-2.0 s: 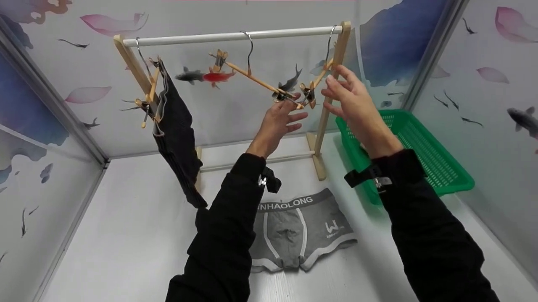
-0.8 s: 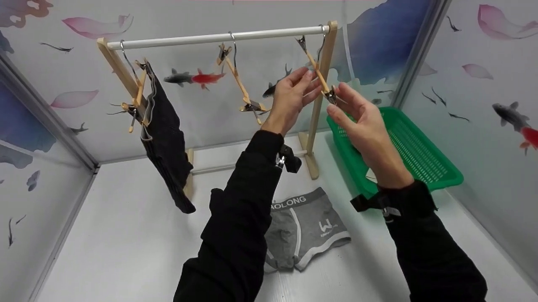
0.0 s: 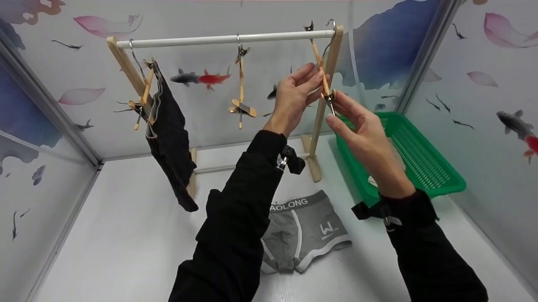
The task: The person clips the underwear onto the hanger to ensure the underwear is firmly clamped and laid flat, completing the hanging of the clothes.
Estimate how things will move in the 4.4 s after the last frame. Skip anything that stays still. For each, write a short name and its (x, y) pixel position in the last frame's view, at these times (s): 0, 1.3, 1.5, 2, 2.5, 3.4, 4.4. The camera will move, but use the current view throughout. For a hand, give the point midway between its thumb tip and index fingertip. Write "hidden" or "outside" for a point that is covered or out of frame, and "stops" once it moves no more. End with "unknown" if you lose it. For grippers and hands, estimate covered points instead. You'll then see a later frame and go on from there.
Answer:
wooden clip hanger: (321, 69) (286, 122) (277, 135) (264, 156) (266, 156) (272, 174) (275, 191)
left hand: (321, 72) (295, 125) (288, 137) (275, 157) (239, 156) (230, 176) (242, 197)
right hand: (334, 105) (324, 158) (319, 163) (305, 165) (311, 162) (318, 162) (312, 184)

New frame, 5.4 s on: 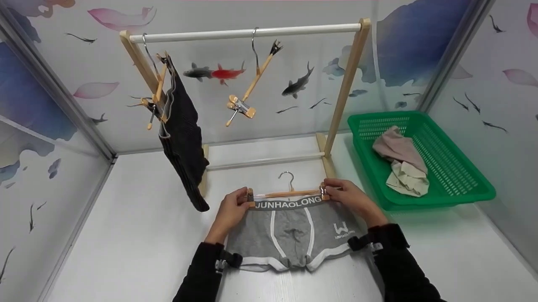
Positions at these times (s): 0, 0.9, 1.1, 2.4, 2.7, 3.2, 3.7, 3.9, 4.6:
left hand: (253, 196) (252, 197) (250, 198) (245, 209) (245, 209) (243, 208) (246, 205) (249, 203) (254, 195)
right hand: (328, 186) (326, 183) (316, 185) (256, 196) (256, 196) (255, 195) (255, 199) (254, 200) (250, 191)

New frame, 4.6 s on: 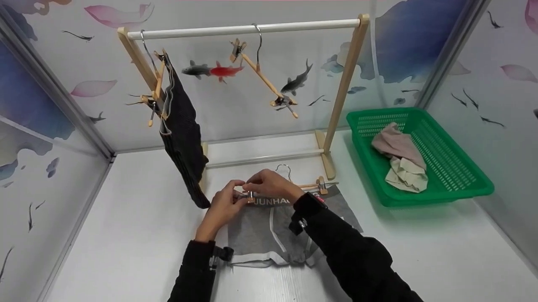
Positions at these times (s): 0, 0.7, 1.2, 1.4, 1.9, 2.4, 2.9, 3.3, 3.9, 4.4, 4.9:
wooden clip hanger: (294, 185) (301, 183) (296, 184) (295, 185) (292, 188) (294, 188) (294, 187) (285, 187) (280, 196) stops
gray boxer briefs: (286, 229) (287, 229) (287, 228) (287, 228) (286, 228) (284, 226) (284, 226) (283, 225) (285, 226) (285, 226) (296, 225)
left hand: (253, 192) (250, 192) (251, 191) (250, 190) (248, 189) (246, 189) (243, 190) (239, 192) (243, 187) (297, 181) (318, 188)
right hand: (249, 188) (253, 181) (252, 183) (251, 185) (251, 186) (251, 183) (255, 181) (249, 191) (263, 182) (319, 171) (335, 189)

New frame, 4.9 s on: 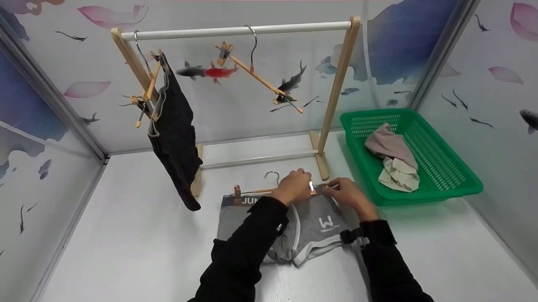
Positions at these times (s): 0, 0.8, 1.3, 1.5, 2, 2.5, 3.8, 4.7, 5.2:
wooden clip hanger: (271, 190) (275, 190) (273, 190) (272, 190) (275, 189) (279, 184) (277, 182) stops
left hand: (312, 188) (314, 191) (314, 192) (314, 191) (315, 189) (320, 184) (318, 175) (316, 169) (316, 170)

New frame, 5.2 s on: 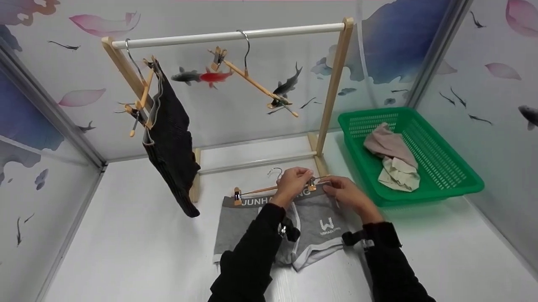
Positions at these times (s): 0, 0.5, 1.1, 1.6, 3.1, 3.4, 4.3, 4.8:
wooden clip hanger: (272, 188) (272, 189) (272, 188) (272, 192) (278, 192) (278, 192) (277, 187) (286, 171)
gray boxer briefs: (293, 223) (293, 223) (292, 223) (285, 228) (285, 228) (285, 228) (281, 226) (284, 208)
left hand: (315, 172) (317, 174) (316, 174) (314, 184) (276, 194) (276, 193) (275, 188) (283, 170)
right hand: (324, 187) (326, 185) (330, 182) (330, 185) (305, 203) (306, 204) (315, 188) (332, 175)

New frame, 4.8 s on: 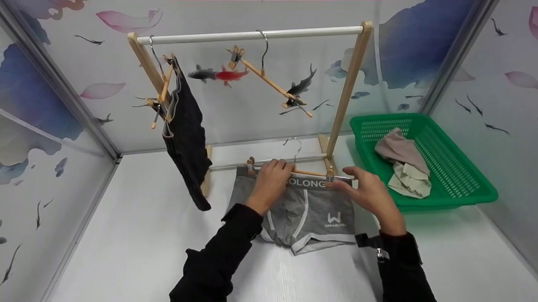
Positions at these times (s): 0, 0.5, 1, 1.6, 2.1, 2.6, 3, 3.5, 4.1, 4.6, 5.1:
wooden clip hanger: (296, 171) (311, 159) (322, 141) (329, 128) (337, 104) (351, 77) (353, 70) (349, 76) stops
gray boxer briefs: (294, 207) (308, 194) (326, 177) (331, 172) (336, 149) (349, 126) (351, 121) (350, 126) (350, 128) (354, 118) (354, 118)
left hand: (293, 170) (308, 156) (318, 139) (329, 127) (335, 110) (349, 89) (352, 82) (351, 87) (353, 91) (369, 116) (385, 190)
right hand: (342, 177) (343, 176) (350, 161) (351, 159) (356, 133) (367, 101) (365, 89) (363, 94) (375, 97) (426, 75) (423, 102)

